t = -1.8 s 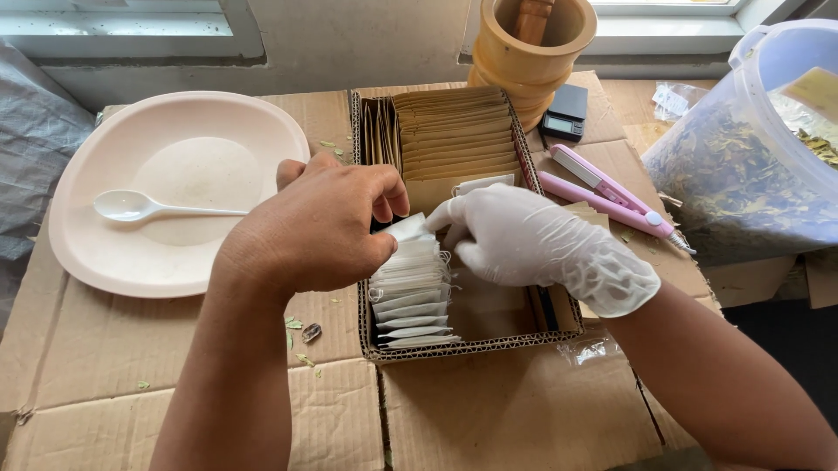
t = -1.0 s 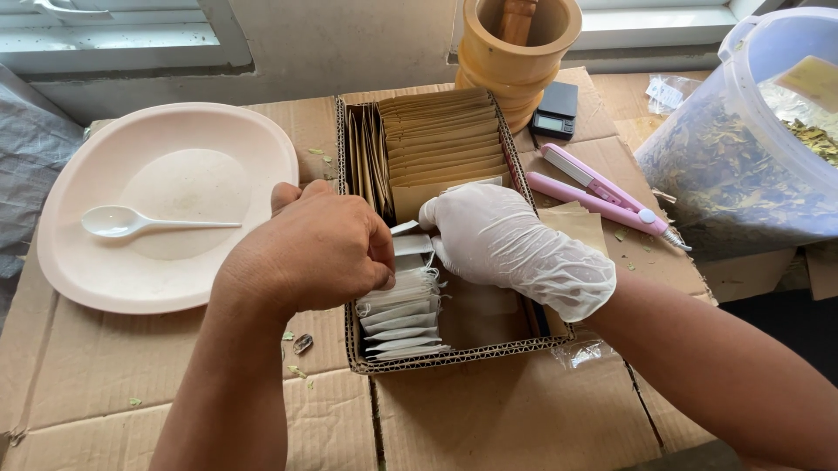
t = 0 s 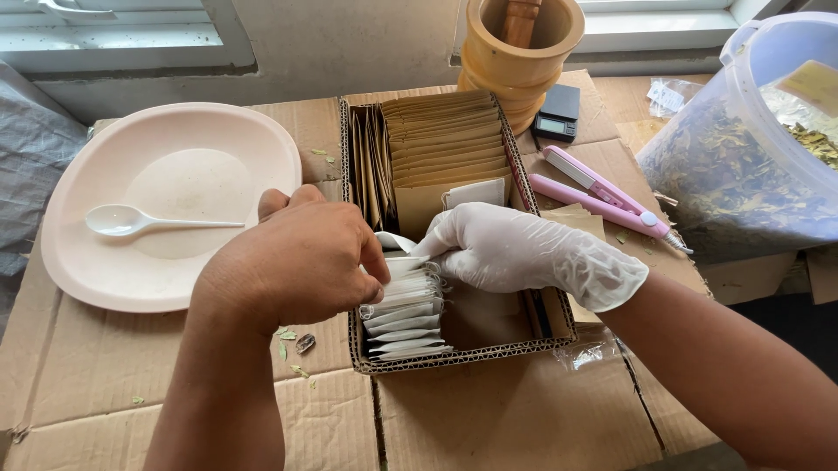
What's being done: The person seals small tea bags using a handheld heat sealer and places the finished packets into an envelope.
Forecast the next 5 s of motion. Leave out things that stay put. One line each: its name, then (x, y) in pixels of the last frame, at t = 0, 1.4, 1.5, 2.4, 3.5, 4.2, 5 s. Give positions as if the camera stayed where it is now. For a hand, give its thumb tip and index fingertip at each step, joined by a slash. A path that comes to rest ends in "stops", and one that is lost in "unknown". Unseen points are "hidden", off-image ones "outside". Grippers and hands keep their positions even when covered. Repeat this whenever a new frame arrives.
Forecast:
left hand: (352, 285)/(381, 314) (369, 243)/(372, 253) (369, 243)/(372, 253) (372, 235)/(393, 249) (349, 246)/(378, 260) stops
right hand: (444, 267)/(405, 280) (446, 299)/(413, 272) (448, 290)/(398, 257) (426, 261)/(410, 257) (466, 273)/(444, 233) (452, 267)/(418, 274) (457, 263)/(416, 215)

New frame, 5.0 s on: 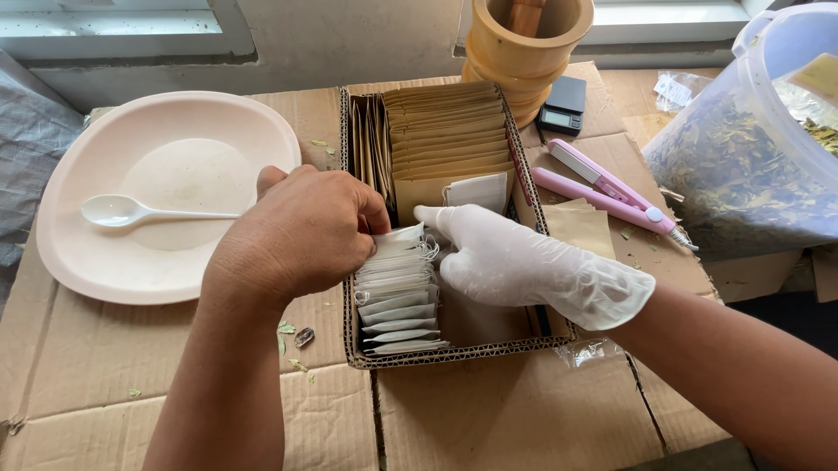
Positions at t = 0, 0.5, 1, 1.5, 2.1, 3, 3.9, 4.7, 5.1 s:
pink handheld heat sealer: (613, 195) (613, 195) (613, 195) (613, 195) (613, 195) (613, 195) (613, 195) (613, 194) (652, 166)
left hand: (341, 242)/(381, 256) (339, 244)/(385, 262) (360, 247)/(362, 289) (368, 251)/(379, 278) (372, 250)/(388, 265) (431, 223)/(441, 209) (596, 160)/(559, 161) (590, 210)/(572, 164) (556, 178)/(603, 116)
right hand: (457, 258)/(416, 209) (461, 270)/(432, 276) (472, 253)/(427, 207) (471, 257)/(426, 217) (470, 260)/(412, 219) (517, 222)/(478, 182) (592, 151)/(567, 141) (637, 209)/(618, 174) (674, 188)/(651, 130)

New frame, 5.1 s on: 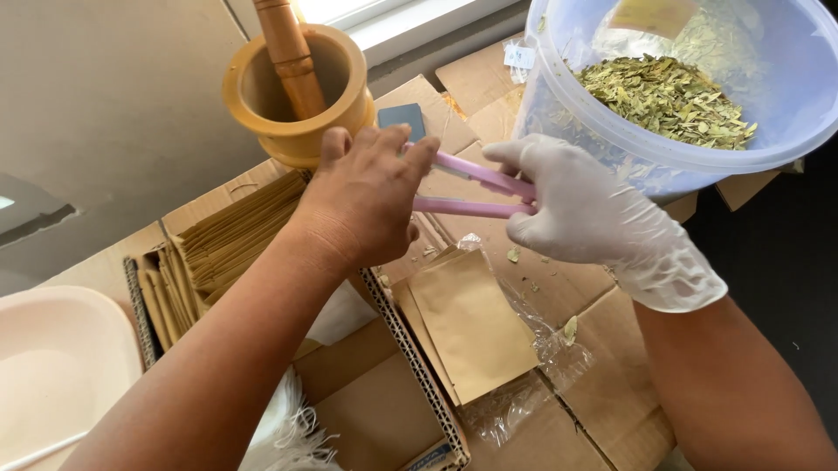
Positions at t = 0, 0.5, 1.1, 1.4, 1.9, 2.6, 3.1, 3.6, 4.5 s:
pink handheld heat sealer: (495, 195) (395, 248) (320, 277) (341, 266) (335, 266) (279, 307) (273, 301) (280, 312) (249, 340)
white tea bag: (340, 314) (340, 314) (340, 314) (327, 321) (306, 332) (240, 390) (253, 337) (268, 350) (242, 388)
left hand: (412, 237)/(429, 155) (344, 331)/(293, 202) (312, 326)/(274, 287) (297, 310)/(281, 304) (273, 315)/(263, 316) (202, 372)/(127, 415) (237, 360)/(210, 348) (247, 359)/(243, 354) (206, 382)/(203, 342)
right hand: (521, 217)/(476, 159) (416, 295)/(371, 210) (346, 314)/(286, 270) (346, 319)/(340, 269) (332, 323)/(294, 224) (303, 332)/(241, 284) (280, 324)/(280, 307) (286, 343)/(259, 306) (270, 348)/(269, 331)

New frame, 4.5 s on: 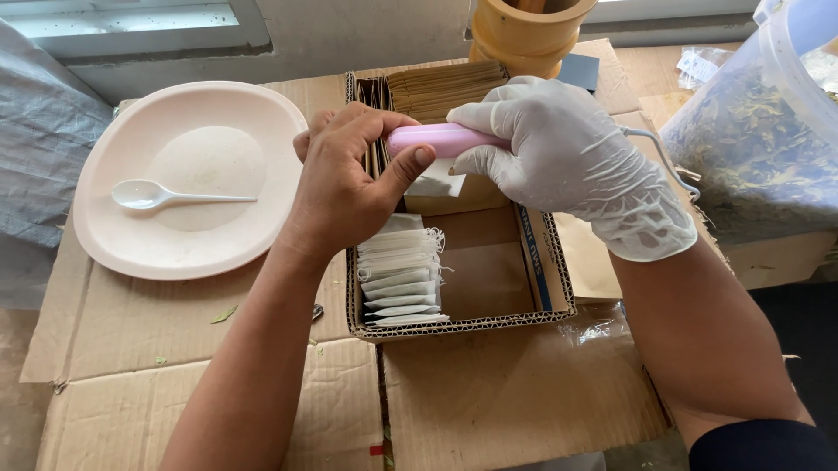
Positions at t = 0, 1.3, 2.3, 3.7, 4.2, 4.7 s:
pink handheld heat sealer: (469, 139) (469, 135) (470, 136) (475, 136) (480, 132) (485, 120)
left hand: (430, 153)/(418, 137) (424, 141)/(417, 129) (424, 144)/(419, 128) (426, 144)/(419, 127) (438, 177)/(412, 114) (440, 176)/(415, 116)
right hand: (472, 157)/(473, 147) (472, 147)/(500, 145) (470, 151)/(504, 146) (468, 153)/(485, 137) (478, 143)/(501, 138) (487, 129)/(523, 134)

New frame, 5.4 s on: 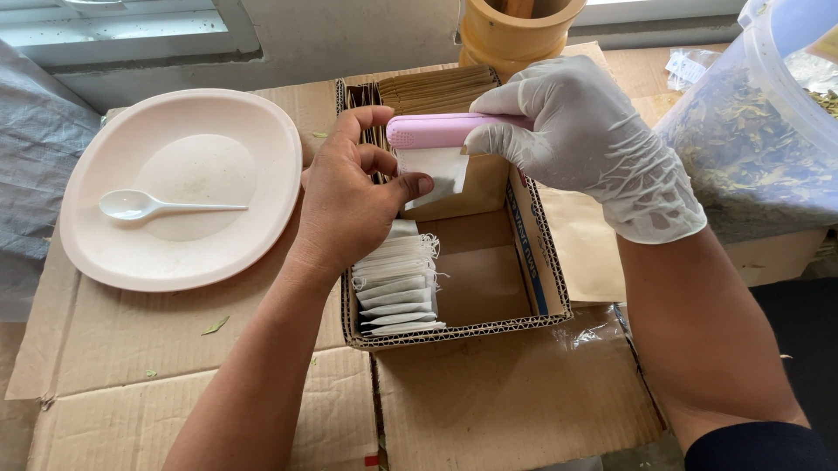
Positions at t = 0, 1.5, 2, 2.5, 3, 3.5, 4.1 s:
left hand: (432, 182)/(395, 123) (416, 147)/(416, 143) (402, 137)/(408, 144) (404, 140)/(408, 142) (412, 145)/(408, 149) stops
right hand: (466, 134)/(480, 133) (465, 151)/(476, 134) (458, 140)/(488, 141) (458, 143)/(509, 151) (458, 113)/(510, 137) (477, 90)/(515, 136) (478, 90)/(515, 137)

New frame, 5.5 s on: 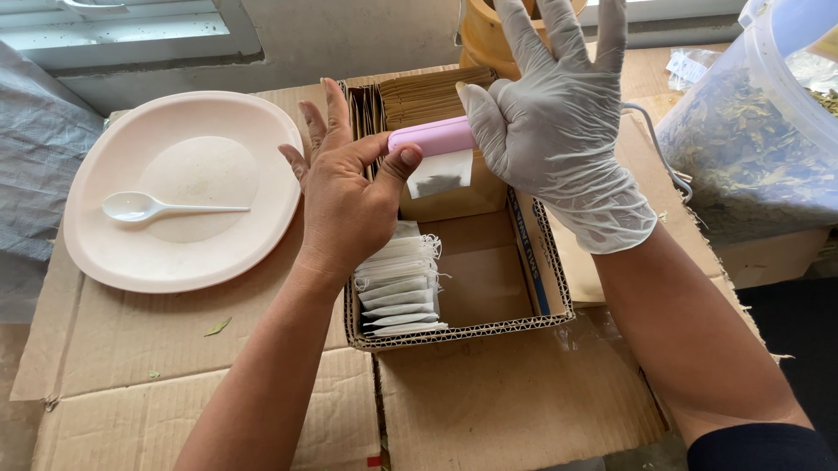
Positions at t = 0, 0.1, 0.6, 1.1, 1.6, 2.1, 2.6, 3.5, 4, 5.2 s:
right hand: (463, 79)/(502, 105) (467, 79)/(509, 113) (466, 83)/(513, 122) (463, 83)/(516, 125) (462, 80)/(508, 111) (458, 80)/(497, 112) (464, 88)/(520, 125) (482, 83)/(520, 116) stops

